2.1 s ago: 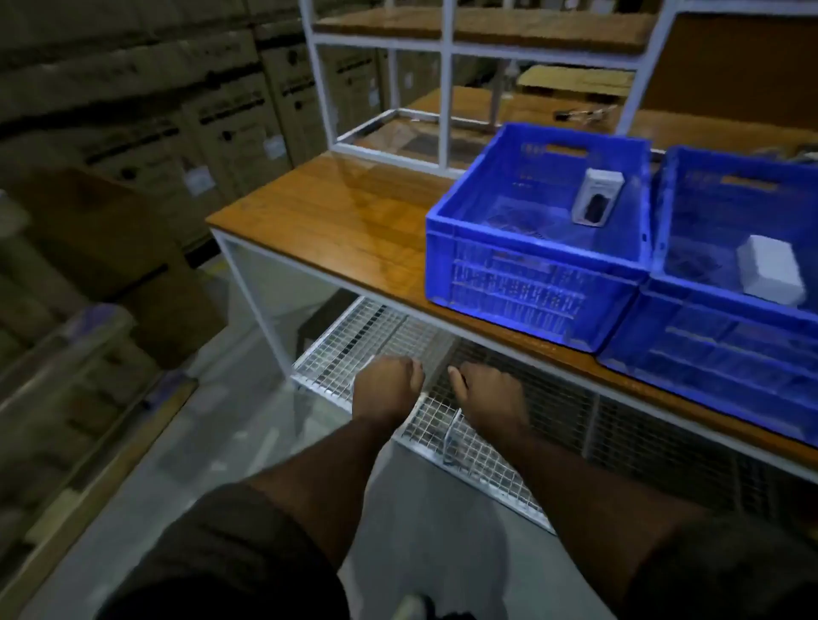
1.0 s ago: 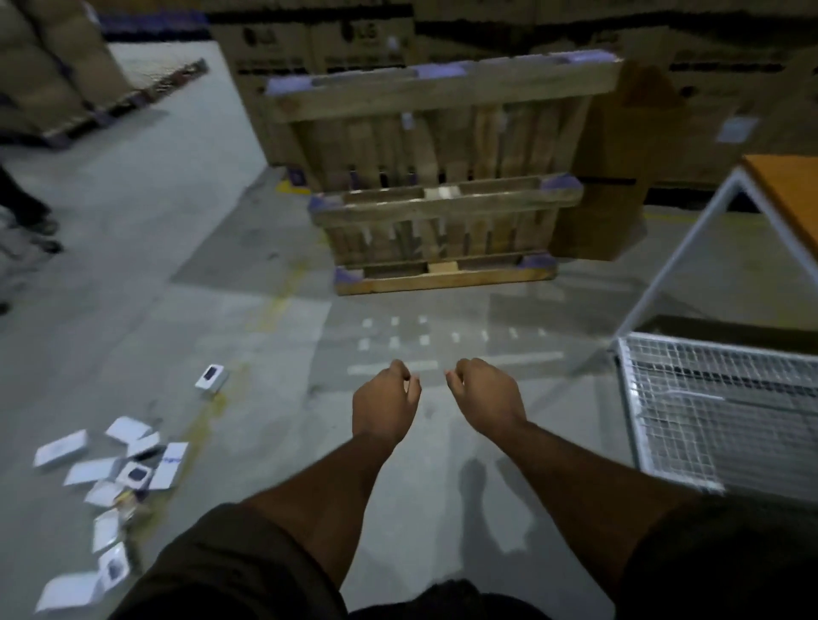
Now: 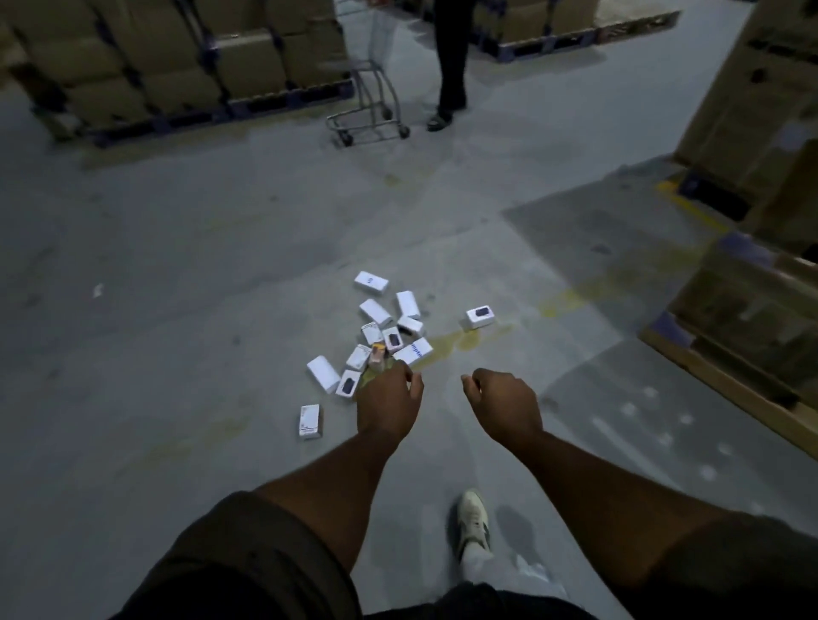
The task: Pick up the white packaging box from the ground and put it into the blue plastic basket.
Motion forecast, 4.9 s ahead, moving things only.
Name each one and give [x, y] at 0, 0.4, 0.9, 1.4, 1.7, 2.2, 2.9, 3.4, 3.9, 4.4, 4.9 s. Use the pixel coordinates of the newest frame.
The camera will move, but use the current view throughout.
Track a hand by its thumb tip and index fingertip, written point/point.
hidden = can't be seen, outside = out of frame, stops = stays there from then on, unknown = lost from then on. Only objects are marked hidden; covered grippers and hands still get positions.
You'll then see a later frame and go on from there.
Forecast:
plain white box: [408, 304] [408, 304] [408, 304] [408, 304] [408, 304] [408, 304] [408, 304] [406, 302] [403, 301] [377, 307] [373, 306]
left hand: [413, 366]/[408, 372] [395, 313]/[389, 324] [420, 271]/[414, 281] [410, 234]/[406, 244] [390, 235]/[388, 244] [389, 232]/[387, 237] [398, 284]/[397, 289] [390, 299]/[383, 302] [393, 297]/[386, 303] [374, 294]/[375, 300] [369, 298]/[373, 298]
right hand: [465, 371]/[478, 392] [448, 311]/[455, 319] [460, 268]/[467, 276] [444, 216]/[450, 223] [424, 215]/[430, 220] [416, 210]/[419, 214] [408, 274]/[413, 275] [397, 301]/[412, 292] [394, 302]/[412, 292] [388, 294]/[389, 301] [379, 299]/[388, 300]

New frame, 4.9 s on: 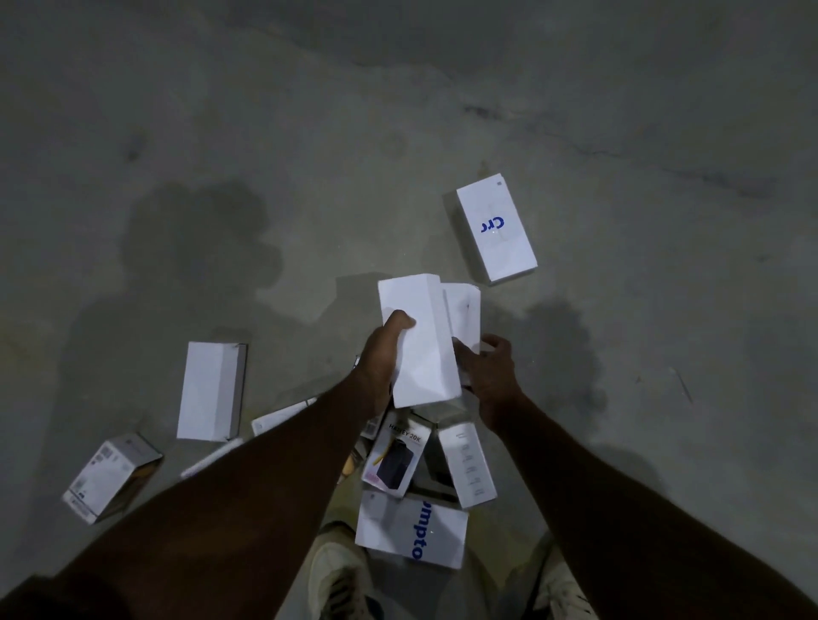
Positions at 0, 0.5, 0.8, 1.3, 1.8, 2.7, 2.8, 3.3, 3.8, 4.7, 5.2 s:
plain white box: [419, 339] [391, 323] [340, 403] hidden hidden hidden hidden hidden hidden hidden hidden
plain white box: [461, 326] [540, 290] [572, 341] hidden hidden hidden hidden hidden hidden hidden hidden
left hand: [412, 326]/[424, 333] [394, 306]/[387, 321] unknown
right hand: [447, 340]/[478, 339] [578, 319]/[575, 285] unknown

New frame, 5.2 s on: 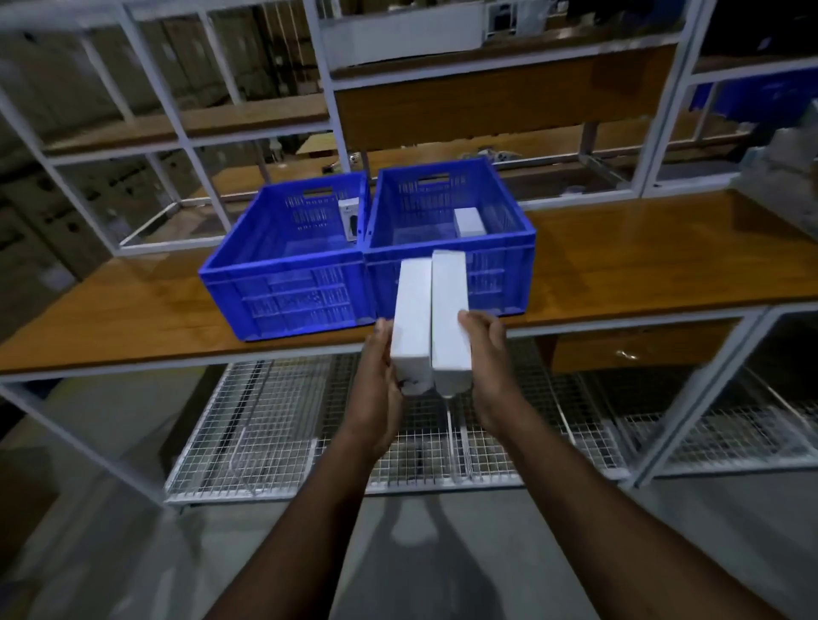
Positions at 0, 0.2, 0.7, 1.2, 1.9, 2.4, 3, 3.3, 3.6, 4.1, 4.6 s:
plain white box: [412, 322] [403, 248] [393, 193] [413, 239] [411, 244] [409, 247] [409, 247] [409, 247] hidden hidden hidden
plain white box: [450, 320] [437, 244] [421, 193] [429, 250] hidden hidden [447, 247] [447, 247] hidden hidden hidden
left hand: [389, 325]/[414, 327] [399, 256]/[405, 266] [389, 186]/[398, 198] [405, 235]/[407, 239] [411, 219]/[412, 225] [459, 232]/[460, 224] [550, 301]/[536, 318] [593, 369]/[575, 381] [624, 495]/[606, 497] outside outside
right hand: [460, 315]/[462, 318] [451, 241]/[451, 246] [410, 176]/[419, 191] [423, 241]/[430, 250] [425, 220]/[427, 228] [477, 238]/[475, 232] [567, 311]/[570, 319] [604, 397]/[604, 405] [626, 546]/[631, 564] outside unknown

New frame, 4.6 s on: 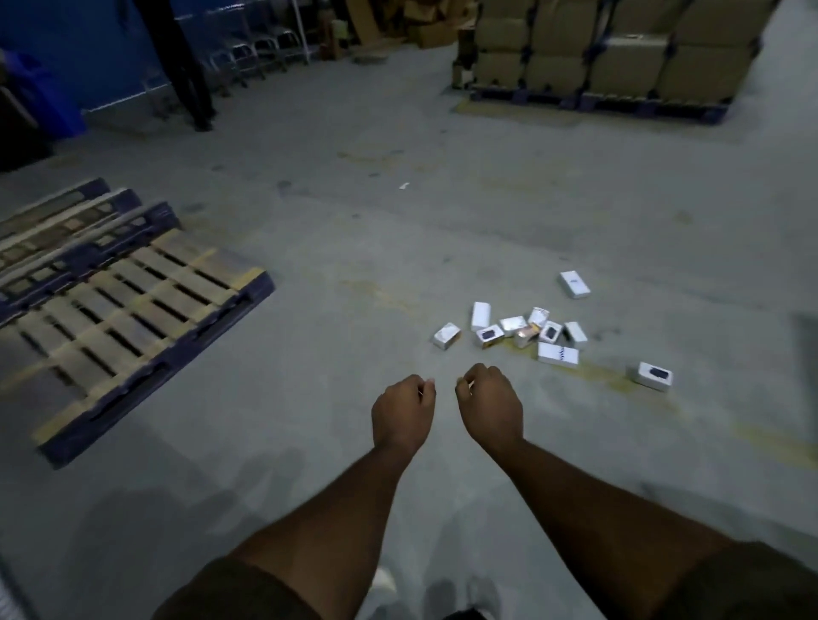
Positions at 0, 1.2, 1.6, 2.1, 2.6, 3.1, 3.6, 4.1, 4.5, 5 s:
white box with blue 'Cro' lettering: [574, 284] [574, 284] [574, 284] [574, 284] [574, 284] [574, 284] [574, 284] [572, 282] [564, 277] [550, 303]
left hand: [429, 376]/[424, 398] [566, 247]/[558, 259] [608, 214]/[601, 227] [613, 186]/[608, 199] [604, 181]/[601, 189] [592, 229]/[587, 233] [574, 273]/[568, 276] [568, 281]/[562, 283] [573, 273]/[563, 282] [557, 296]/[550, 303]
right hand: [464, 373]/[467, 378] [597, 254]/[599, 257] [630, 220]/[630, 225] [633, 188]/[635, 194] [623, 180]/[625, 186] [600, 231]/[604, 233] [573, 275]/[582, 272] [566, 288]/[581, 281] [566, 281]/[571, 278] [568, 293]/[564, 294]

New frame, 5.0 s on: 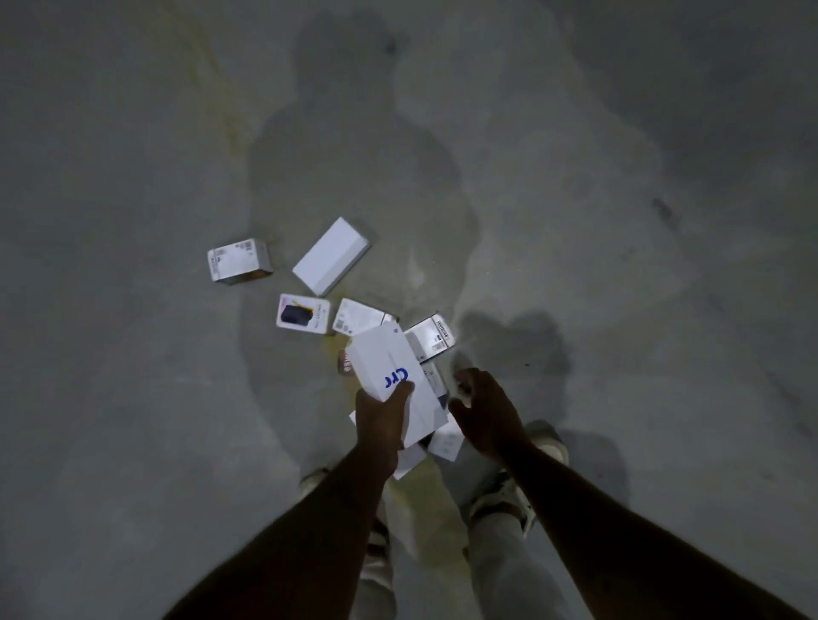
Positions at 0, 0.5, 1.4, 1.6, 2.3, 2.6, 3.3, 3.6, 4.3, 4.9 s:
white box with blue 'Cro' lettering: [395, 381] [342, 443] [335, 451] [311, 450] outside outside hidden hidden hidden hidden
white box with blue 'mpto' lettering: [408, 460] [408, 460] [372, 424] [347, 419] [7, 504] outside hidden hidden hidden hidden
left hand: [412, 385]/[397, 380] [354, 443]/[346, 441] [338, 453]/[344, 447] [310, 455]/[314, 447] outside/[1, 462] outside unknown
right hand: [447, 398]/[455, 381] [398, 430]/[404, 429] [354, 446]/[375, 419] [334, 445]/[350, 419] outside/[33, 465] outside unknown

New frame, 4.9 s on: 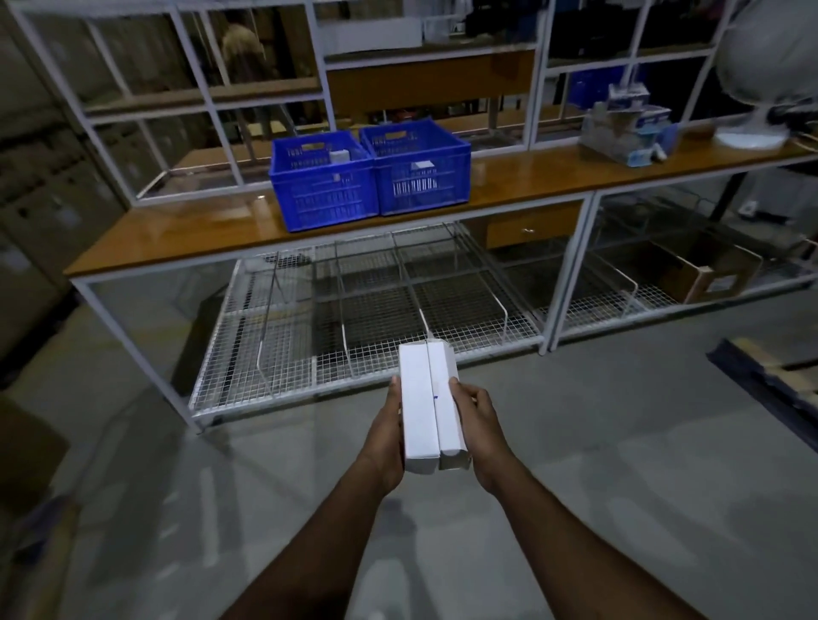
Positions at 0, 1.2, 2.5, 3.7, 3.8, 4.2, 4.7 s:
white box with blue 'Cro' lettering: [418, 405] [406, 175] [429, 162] stops
white box with blue 'mpto' lettering: [446, 403] [421, 170] [437, 152] hidden hidden hidden [429, 145]
left hand: [398, 375]/[428, 386] [407, 159]/[419, 170] [430, 147]/[427, 165] [426, 132]/[420, 140] [427, 131]/[423, 138] [450, 127]/[447, 137] [470, 168]/[465, 174]
right hand: [453, 380]/[452, 387] [424, 159]/[428, 167] [439, 161]/[440, 151] [436, 136]/[438, 142] [437, 133]/[438, 140] [454, 136]/[456, 138] [478, 177]/[476, 188]

